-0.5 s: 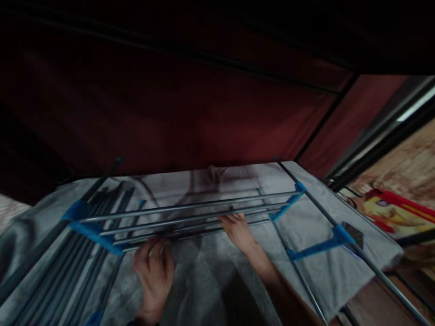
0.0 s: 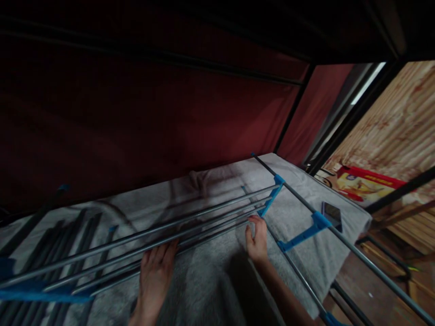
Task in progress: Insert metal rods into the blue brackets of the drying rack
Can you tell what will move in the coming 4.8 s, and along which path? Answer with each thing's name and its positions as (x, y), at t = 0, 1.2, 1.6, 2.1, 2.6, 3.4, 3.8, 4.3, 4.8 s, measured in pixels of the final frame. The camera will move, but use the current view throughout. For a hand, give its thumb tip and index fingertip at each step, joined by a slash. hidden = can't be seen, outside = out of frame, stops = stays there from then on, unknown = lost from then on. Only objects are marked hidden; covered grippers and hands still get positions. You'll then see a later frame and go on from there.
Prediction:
left hand: (167, 254)/(177, 241) (167, 257)/(180, 238) (168, 257)/(180, 239) (189, 245)/(200, 232) (191, 243)/(200, 231) (205, 244)/(212, 234) stops
right hand: (249, 227)/(248, 218) (262, 206)/(260, 209) (262, 205)/(260, 209) (262, 207)/(260, 210) (261, 208)/(260, 212) (259, 219)/(258, 213) stops

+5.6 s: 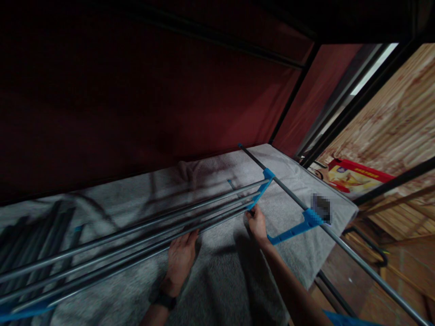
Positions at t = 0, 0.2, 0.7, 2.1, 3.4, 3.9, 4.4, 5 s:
left hand: (191, 240)/(199, 231) (192, 241)/(200, 230) (197, 245)/(203, 231) (46, 310)/(37, 307) (178, 219)/(197, 202) (177, 217)/(198, 201) stops
right hand: (247, 213)/(248, 208) (247, 213)/(248, 208) (247, 215)/(250, 213) (245, 214)/(248, 211) (262, 187)/(264, 178) stops

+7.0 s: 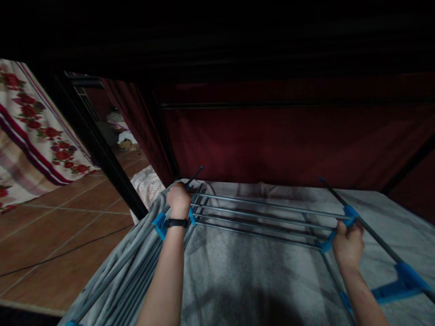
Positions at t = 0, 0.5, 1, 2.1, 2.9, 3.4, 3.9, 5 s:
drying rack with blue brackets: (257, 220) (260, 222) (255, 220) (255, 219) (253, 206) (256, 206) (254, 212) (252, 198)
left hand: (183, 190)/(184, 187) (184, 192)/(187, 189) (199, 236)/(197, 227) (199, 218)/(197, 221) unknown
right hand: (339, 222)/(342, 222) (339, 223)/(340, 220) (328, 248)/(331, 247) unknown

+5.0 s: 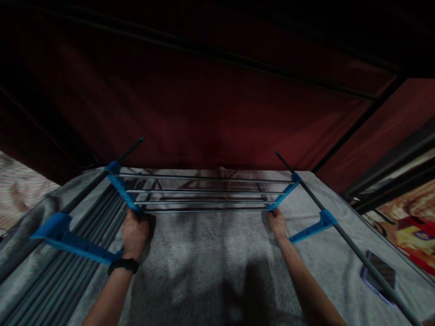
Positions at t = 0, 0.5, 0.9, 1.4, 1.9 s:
right hand: (271, 213)/(269, 208) (271, 217)/(271, 209) (262, 238)/(264, 224) (257, 255)/(258, 239) (259, 264)/(256, 248)

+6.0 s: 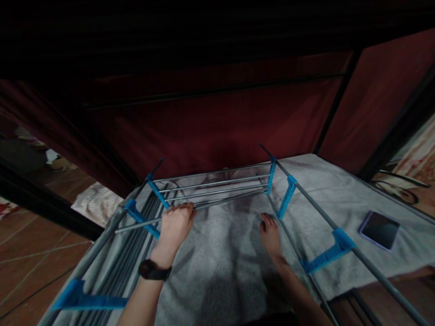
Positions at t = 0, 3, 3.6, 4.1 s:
gray metal rod: (200, 206) (225, 238) (218, 240) (213, 238)
left hand: (192, 212)/(191, 212) (194, 239)/(195, 244) (207, 241)/(204, 243) (203, 242)/(199, 243)

